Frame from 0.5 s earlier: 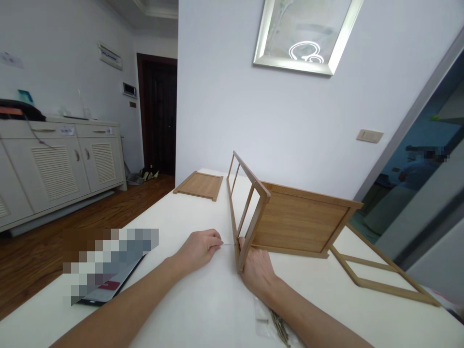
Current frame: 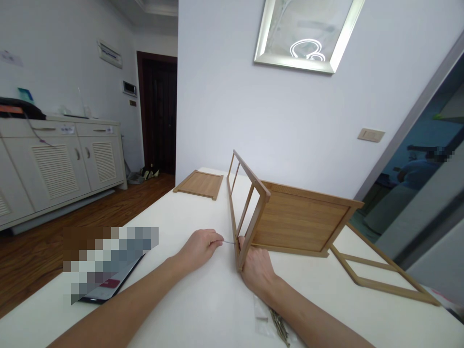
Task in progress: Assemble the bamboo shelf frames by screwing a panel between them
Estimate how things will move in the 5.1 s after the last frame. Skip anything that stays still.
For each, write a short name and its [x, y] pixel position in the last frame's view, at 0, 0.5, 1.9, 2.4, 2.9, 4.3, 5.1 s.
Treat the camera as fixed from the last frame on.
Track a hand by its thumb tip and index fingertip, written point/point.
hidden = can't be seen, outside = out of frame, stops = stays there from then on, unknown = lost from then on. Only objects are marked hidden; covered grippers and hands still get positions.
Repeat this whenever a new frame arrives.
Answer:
bamboo ladder side frame: [244, 205] [244, 205] [242, 205] [240, 205] [235, 198] stops
bamboo shelf panel: [301, 221] [301, 221] [299, 220] [297, 222] [292, 221] [276, 227] [276, 227]
metal hex key: [227, 242] [227, 243] [226, 243] [222, 236] [222, 236] hidden [299, 323]
left hand: [219, 240]/[224, 245] [219, 242]/[223, 245] [217, 242]/[217, 248] [212, 234]/[214, 238] [215, 235]/[219, 239] unknown

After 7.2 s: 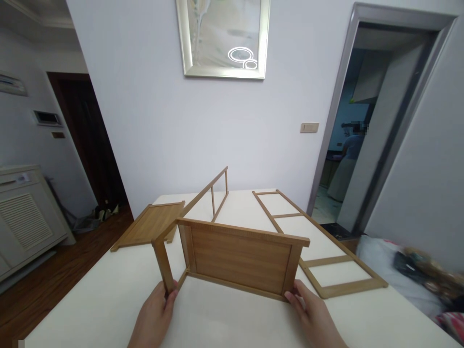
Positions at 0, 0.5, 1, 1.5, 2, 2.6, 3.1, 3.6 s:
bamboo ladder side frame: [196, 220] [202, 218] [196, 220] [190, 223] [180, 221] hidden hidden [193, 214]
bamboo shelf panel: [240, 259] [232, 257] [226, 262] [226, 272] [222, 258] hidden hidden [226, 256]
bamboo ladder side frame: [306, 235] [306, 235] [305, 234] [305, 235] [302, 231] [298, 232] [299, 230] [295, 232]
left hand: [173, 288]/[176, 286] [169, 269]/[171, 268] [172, 274]/[168, 270] [167, 270]/[156, 289] [167, 271]/[158, 291] unknown
right hand: [287, 289]/[289, 295] [275, 296]/[277, 302] [309, 279]/[311, 275] [316, 279]/[322, 287] [333, 240]/[336, 243] [320, 297]/[317, 275] [316, 309]/[310, 281] [316, 309]/[307, 281]

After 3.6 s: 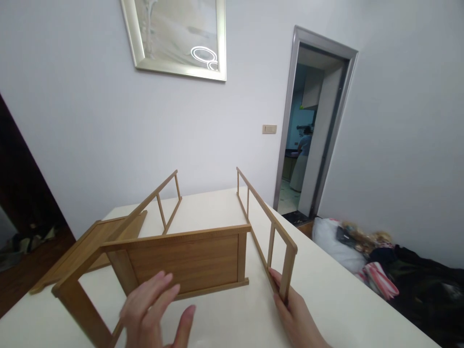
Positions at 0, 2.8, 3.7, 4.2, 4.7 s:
bamboo ladder side frame: [260, 224] hidden hidden hidden [249, 220]
left hand: [194, 294]/[184, 275] [254, 230]/[258, 223] [254, 230]/[256, 222] [255, 231]/[256, 227] [259, 237]/[268, 225]

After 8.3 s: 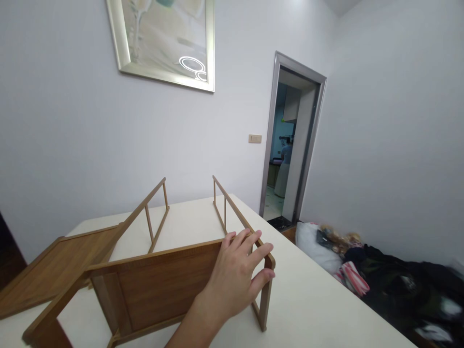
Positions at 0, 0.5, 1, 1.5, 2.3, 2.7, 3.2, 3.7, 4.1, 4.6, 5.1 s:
bamboo shelf panel: [173, 288] [171, 289] [171, 285] [171, 279] [171, 273] stops
left hand: [270, 268]/[274, 249] [268, 269]/[269, 244] [265, 271]/[268, 242] [263, 270]/[268, 240] [265, 269]/[267, 241] [265, 271]/[267, 239] [264, 270]/[267, 238] [251, 258]/[253, 227] [246, 256]/[252, 232] [249, 256]/[252, 234] [269, 268]/[266, 241]

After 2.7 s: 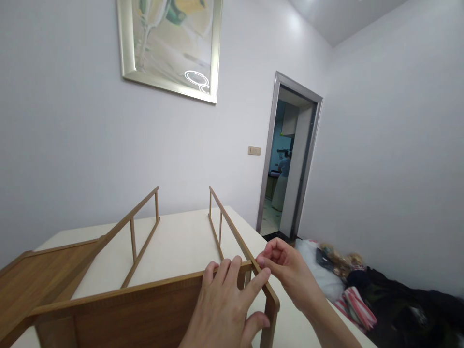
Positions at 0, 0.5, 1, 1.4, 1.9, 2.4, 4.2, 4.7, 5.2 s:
bamboo shelf panel: [147, 318] [147, 317] [147, 317] [148, 318] [148, 318] [148, 319] [150, 339] outside [151, 345]
bamboo ladder side frame: [233, 246] [234, 246] [234, 247] [234, 247] [234, 247] [234, 248] [229, 253] [246, 257] [267, 264]
left hand: [266, 314]/[269, 270] [265, 313]/[269, 270] [249, 296]/[252, 255] [244, 293]/[252, 262] [246, 293]/[251, 264] [272, 313]/[269, 275] [265, 309]/[273, 281] [250, 301]/[258, 259] [248, 298]/[254, 258]
right hand: [257, 254]/[267, 254] [255, 252]/[258, 262] [258, 261]/[258, 255] [256, 255]/[255, 253] [254, 251]/[253, 251] [255, 258]/[255, 248] unknown

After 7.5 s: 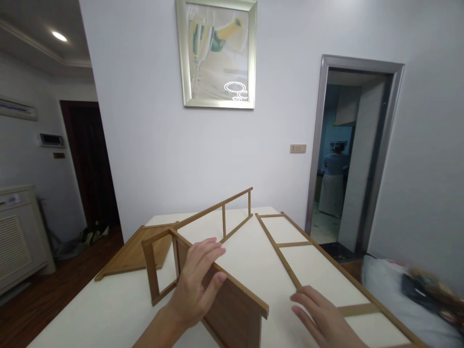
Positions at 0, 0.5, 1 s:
bamboo shelf panel: [220, 300] [216, 296] [200, 292]
left hand: [217, 271]/[221, 258] [157, 290]/[156, 286] [150, 282]/[153, 280]
right hand: [297, 307]/[290, 302] [246, 318]/[237, 326] [243, 312]/[240, 314]

